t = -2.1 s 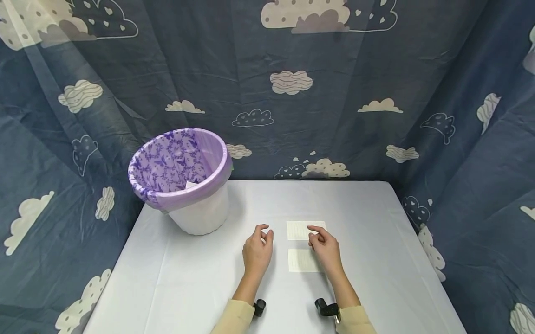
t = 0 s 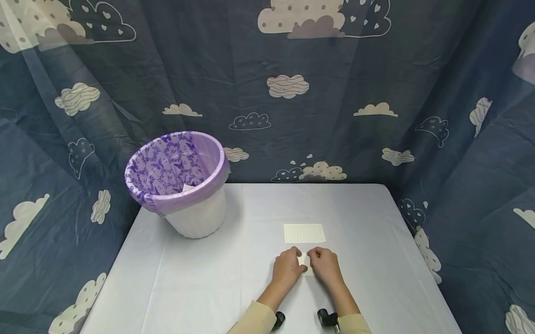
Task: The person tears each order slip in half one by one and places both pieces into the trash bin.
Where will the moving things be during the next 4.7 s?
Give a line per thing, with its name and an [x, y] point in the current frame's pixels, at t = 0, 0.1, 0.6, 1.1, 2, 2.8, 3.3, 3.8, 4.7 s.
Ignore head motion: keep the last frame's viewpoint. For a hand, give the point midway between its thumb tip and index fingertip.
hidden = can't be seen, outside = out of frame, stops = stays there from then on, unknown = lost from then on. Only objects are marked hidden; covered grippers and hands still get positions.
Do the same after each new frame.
cream paper order slip: [305, 263] [305, 263] [306, 262] [305, 262] [300, 253] [281, 231] [274, 227] stops
left hand: [310, 260] [310, 259] [312, 261] [312, 259] [306, 245] [287, 222] [281, 217] stops
right hand: [317, 252] [317, 252] [318, 250] [317, 254] [310, 246] [290, 222] [283, 217] [283, 219] [286, 216]

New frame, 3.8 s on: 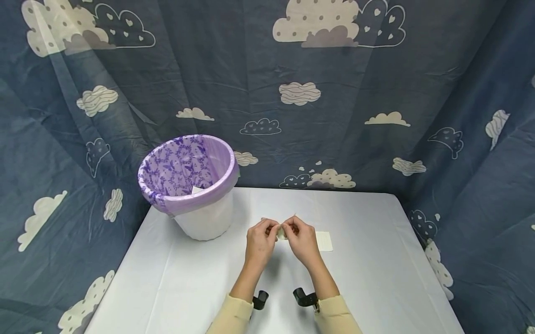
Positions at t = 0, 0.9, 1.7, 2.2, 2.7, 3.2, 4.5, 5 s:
cream paper order slip: [281, 233] [282, 230] [282, 230] [281, 225] [278, 225] [270, 224] [267, 222] [253, 196]
torn half of paper slip: hidden hidden hidden hidden hidden [295, 217] [298, 212] [284, 185]
left hand: [287, 225] [287, 222] [285, 223] [278, 220] [273, 219] [270, 218] [271, 215] [261, 195]
right hand: [290, 225] [294, 222] [296, 221] [300, 223] [303, 224] [307, 225] [305, 217] [289, 194]

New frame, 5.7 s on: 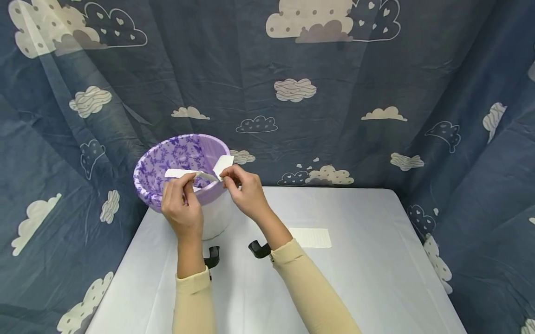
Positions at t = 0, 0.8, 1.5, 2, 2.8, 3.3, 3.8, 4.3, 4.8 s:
cream paper order slip: [310, 238] [310, 238] [310, 238] [310, 238] [310, 238] [310, 238] [310, 238] [296, 220] [299, 220]
torn half of paper slip: [223, 166] [210, 168] hidden hidden hidden hidden hidden hidden hidden
left hand: [201, 175] [198, 179] [199, 180] [227, 187] [283, 219] [296, 227] [304, 229] stops
right hand: [232, 178] [215, 178] [219, 178] [253, 186] [305, 217] [321, 226] stops

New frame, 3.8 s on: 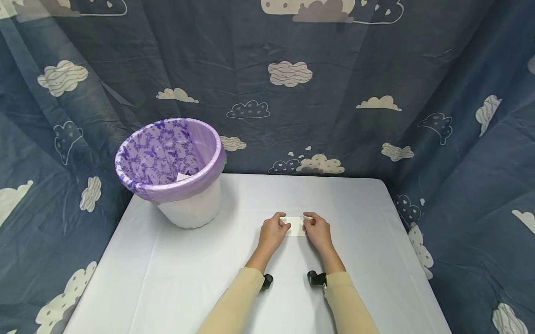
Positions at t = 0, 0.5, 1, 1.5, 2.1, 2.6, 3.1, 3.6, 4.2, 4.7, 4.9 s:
cream paper order slip: [297, 226] [297, 225] [299, 225] [299, 225] [297, 228] [285, 226] [273, 223] stops
left hand: [296, 219] [298, 219] [299, 220] [300, 222] [297, 219] [288, 216] [280, 214] stops
right hand: [312, 216] [311, 217] [311, 218] [310, 219] [305, 220] [296, 217] [287, 215] stops

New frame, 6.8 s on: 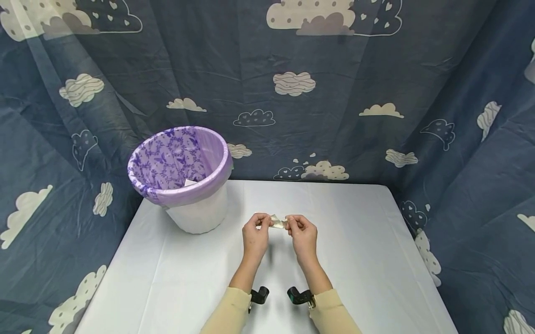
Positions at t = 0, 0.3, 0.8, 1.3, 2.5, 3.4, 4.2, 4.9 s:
cream paper order slip: [278, 223] [278, 222] [277, 217] [276, 217] [266, 216] [256, 211] [254, 197] [223, 172]
torn half of paper slip: hidden hidden hidden hidden [292, 213] [297, 214] [289, 195] [257, 167]
left hand: [278, 217] [278, 217] [273, 215] [271, 214] [266, 213] [265, 213] [262, 200] [233, 179]
right hand: [295, 217] [295, 218] [297, 218] [298, 218] [301, 220] [305, 218] [298, 200] [267, 174]

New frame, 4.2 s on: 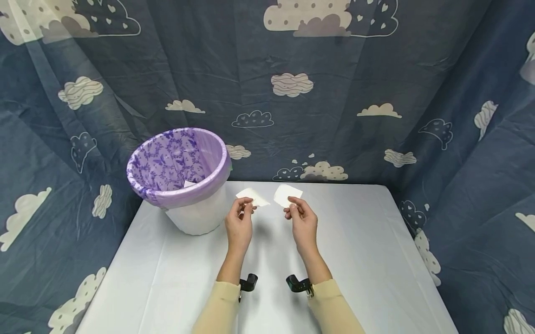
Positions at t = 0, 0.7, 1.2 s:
cream paper order slip: [252, 198] [222, 173] [192, 171]
torn half of paper slip: [288, 196] [255, 168] [230, 158]
left hand: [261, 201] [231, 180] [204, 177]
right hand: [296, 201] [266, 175] [241, 165]

